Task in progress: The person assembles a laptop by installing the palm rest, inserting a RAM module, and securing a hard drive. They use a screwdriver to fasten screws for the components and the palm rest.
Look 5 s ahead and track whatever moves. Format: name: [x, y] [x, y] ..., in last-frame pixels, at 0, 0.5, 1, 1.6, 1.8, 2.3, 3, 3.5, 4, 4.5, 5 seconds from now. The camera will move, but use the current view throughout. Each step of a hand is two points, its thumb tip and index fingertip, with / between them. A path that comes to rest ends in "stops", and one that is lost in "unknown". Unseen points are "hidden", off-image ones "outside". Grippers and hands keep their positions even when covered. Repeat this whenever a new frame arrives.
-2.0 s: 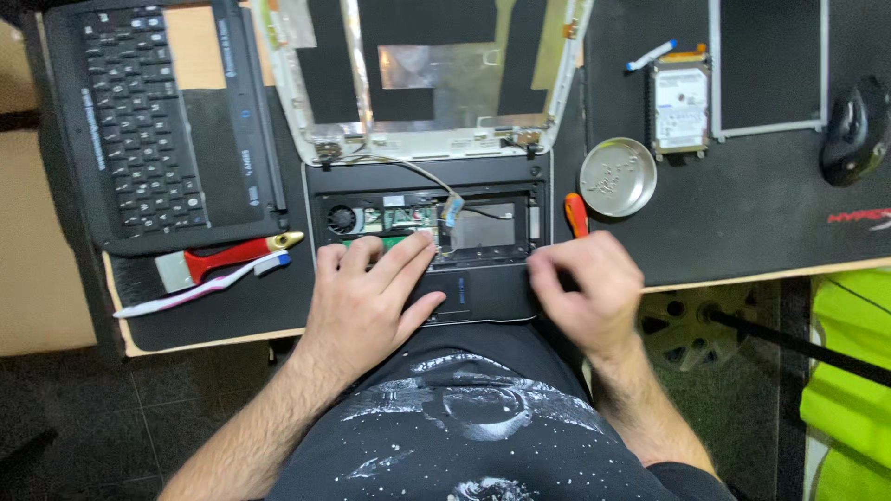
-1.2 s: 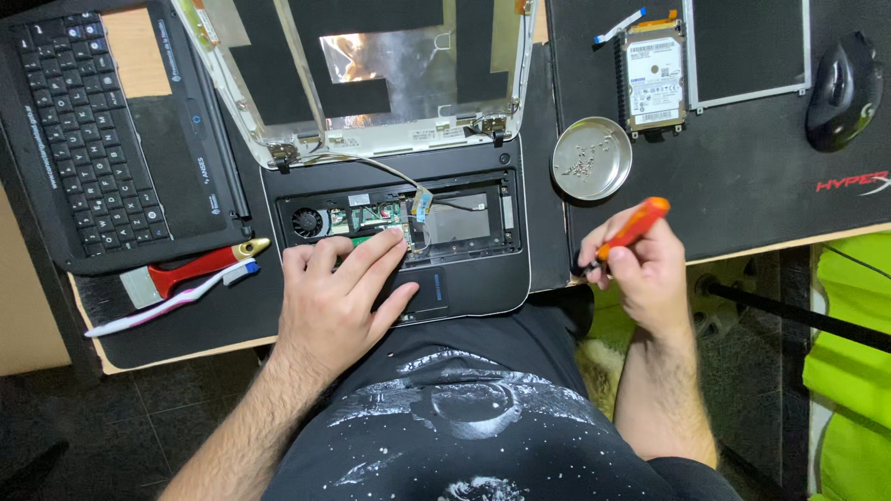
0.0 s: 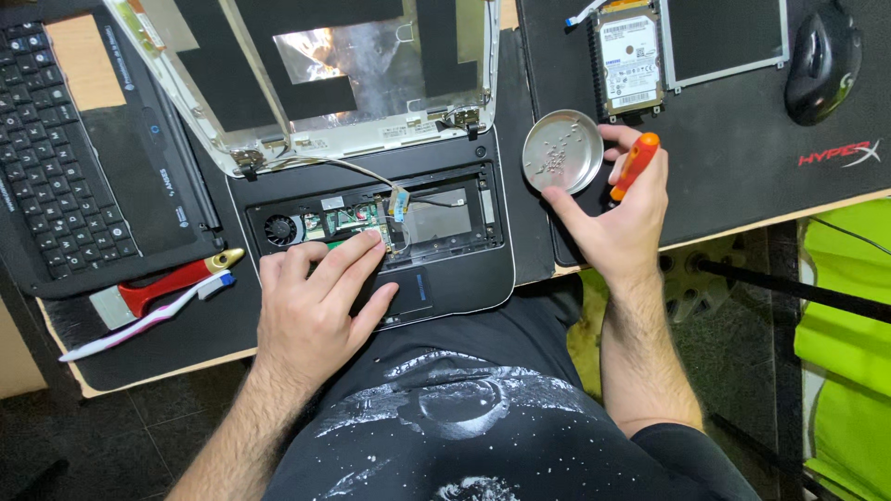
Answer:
red and orange screwdriver: [631, 170] [635, 194] [604, 196] [600, 191] [592, 191] [610, 193] [614, 171] [610, 173] [451, 257] [414, 263] [413, 265]
left hand: [390, 280]/[383, 248] [388, 279]/[381, 249] [388, 277]/[382, 247] [389, 277]/[382, 248] [389, 276]/[382, 248] [389, 277]/[381, 247] [387, 276]/[381, 245] [386, 276]/[381, 247] [385, 274]/[358, 241] [372, 267]/[358, 259] [369, 265]/[360, 263]
right hand: [545, 184]/[611, 132] [608, 197]/[599, 211] [577, 198]/[585, 207] [570, 190]/[583, 196] [562, 189]/[577, 196] [581, 194]/[586, 197] [589, 151]/[619, 161] [588, 152]/[618, 164] [455, 258]/[486, 238] [415, 259]/[441, 246] [413, 261]/[437, 248]

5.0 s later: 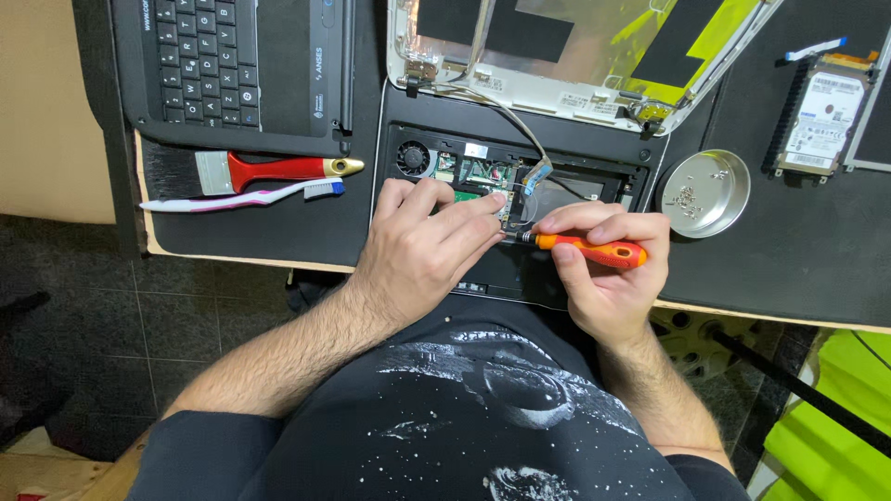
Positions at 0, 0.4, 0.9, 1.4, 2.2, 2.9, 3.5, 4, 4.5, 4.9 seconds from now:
red and orange screwdriver: [574, 246] [572, 246] [584, 224] [533, 217] [520, 227] hidden hidden hidden hidden hidden
left hand: [500, 227]/[494, 222] [502, 228]/[491, 225] [504, 235]/[485, 228] [498, 244]/[494, 215] [497, 237]/[494, 220] [494, 246]/[496, 221] [495, 246]/[492, 219] [496, 246]/[494, 220] [498, 244]/[488, 227] [490, 243]/[495, 218]
right hand: [566, 241]/[601, 238] [561, 242]/[598, 236] [572, 217]/[637, 190] [539, 220]/[580, 195] [525, 234]/[552, 206] [519, 242]/[541, 232] [513, 219]/[554, 229] [531, 227]/[540, 247] [534, 230]/[524, 240] [548, 229]/[538, 242]

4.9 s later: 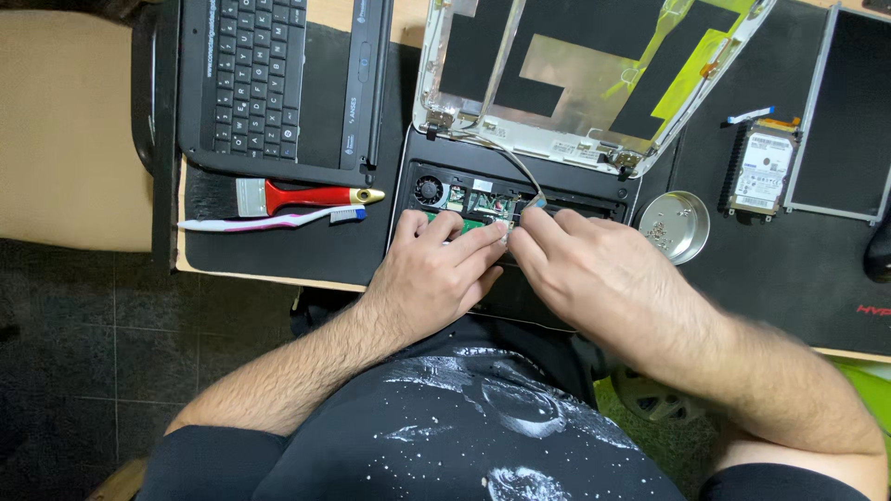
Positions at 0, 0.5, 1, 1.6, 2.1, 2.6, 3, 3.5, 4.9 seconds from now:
red and orange screwdriver: hidden hidden hidden hidden [667, 302] [743, 275] [741, 267] [741, 276] [741, 276]
hard drive in caddy: [763, 170] [763, 170] [763, 170] [763, 170] [763, 170] [763, 170] [763, 170] [763, 170] [568, 313]
left hand: [498, 263]/[502, 241] [495, 263]/[501, 243] [497, 263]/[496, 247] [499, 267]/[502, 245] [505, 283]/[503, 252] [552, 328]/[526, 334] outside outside [542, 331]/[547, 326]
right hand: [548, 249]/[541, 260] [544, 247]/[556, 262] [544, 241]/[545, 262] [549, 255]/[555, 266] [656, 305]/[668, 300] [731, 270]/[752, 266] [733, 256]/[780, 247] [736, 197]/[832, 151] [559, 343]/[604, 296]

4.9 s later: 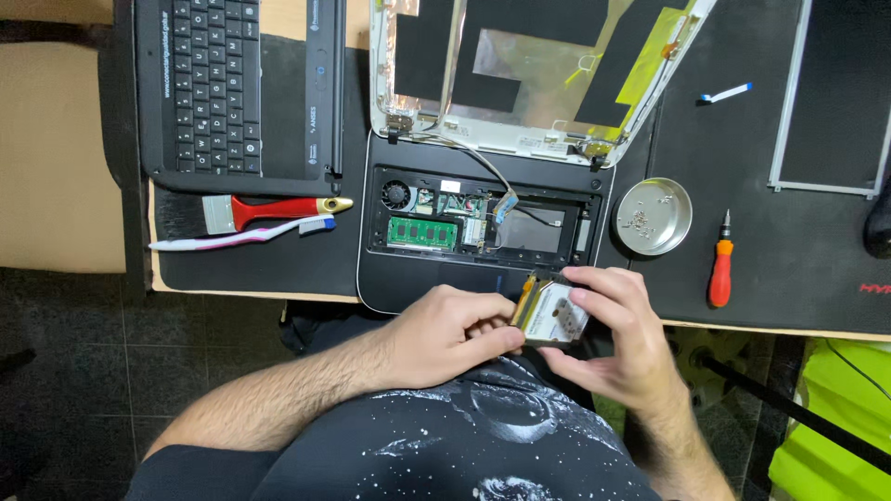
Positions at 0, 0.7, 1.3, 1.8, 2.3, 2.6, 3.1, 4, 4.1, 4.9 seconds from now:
hard drive in caddy: [553, 312] [546, 301] [539, 309] [537, 308] [535, 307] [548, 309] [547, 295] [535, 241] [533, 240] [527, 241]
grey display cable with blue-taped connector: [486, 163] [486, 163] [479, 176] [505, 158] [507, 145] [492, 144] stops
left hand: [516, 335]/[523, 328] [483, 321]/[471, 284] [479, 195]/[482, 181] [500, 139]/[492, 158] [495, 150]/[490, 148] [482, 212]/[459, 212] [485, 257]/[468, 250] [448, 245]/[446, 244] stops
right hand: [539, 344]/[576, 295] [531, 326]/[579, 277] [527, 335]/[573, 285] [526, 345]/[572, 284] [526, 345]/[563, 287] [541, 346]/[581, 288] [541, 330]/[552, 291] [547, 276]/[537, 239] [544, 274]/[533, 240] [540, 279]/[519, 234]

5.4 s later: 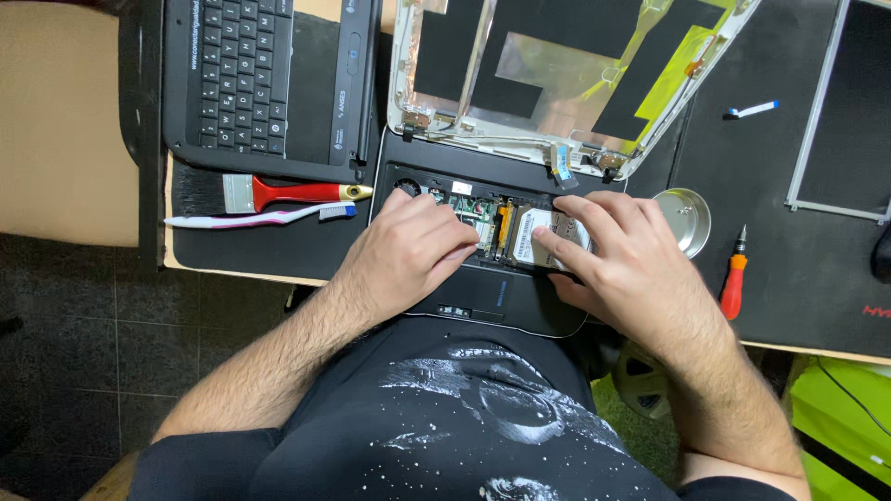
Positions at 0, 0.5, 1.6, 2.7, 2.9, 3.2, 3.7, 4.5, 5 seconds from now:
left hand: [474, 246]/[470, 242] [473, 245]/[471, 242] [473, 242]/[471, 242] [473, 243]/[476, 242] [473, 242]/[476, 242] [473, 241]/[474, 241] [472, 242]/[474, 242] [493, 257]/[492, 241] [495, 258]/[498, 238]
right hand: [566, 280]/[543, 232] [564, 278]/[542, 233] [586, 253]/[598, 238] [586, 242]/[589, 239] [585, 241]/[589, 238] [599, 241]/[594, 237] [600, 241]/[592, 237] [611, 242]/[613, 234] [614, 236]/[636, 242]

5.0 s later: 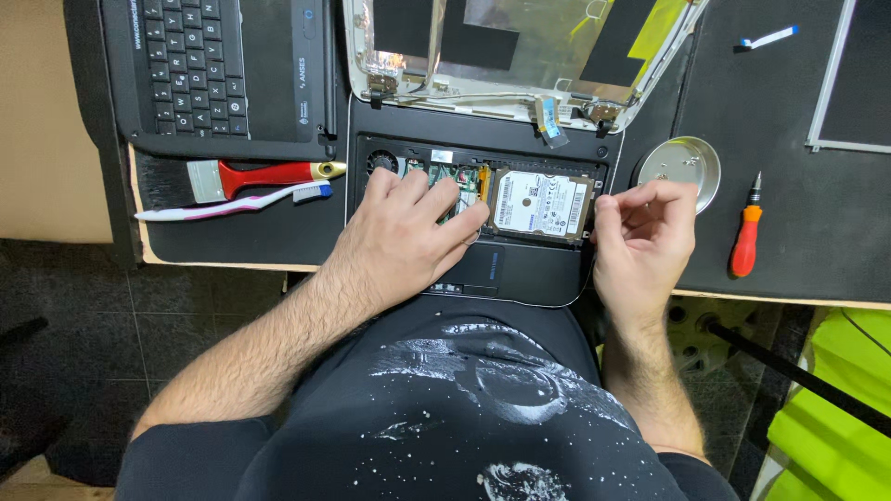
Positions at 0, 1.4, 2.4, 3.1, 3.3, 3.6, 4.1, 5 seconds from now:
red and orange screwdriver: [748, 228] [753, 227] [536, 210] [539, 210] [539, 211] [539, 209] stops
left hand: [479, 230]/[482, 207] [480, 252]/[467, 218] [482, 250]/[479, 214] stops
right hand: [611, 196]/[634, 200] [749, 239]/[764, 231] [518, 210]/[562, 213] [519, 206]/[564, 211] [518, 205]/[565, 209] [518, 203]/[565, 207] [519, 204]/[565, 210] [516, 194]/[563, 197]

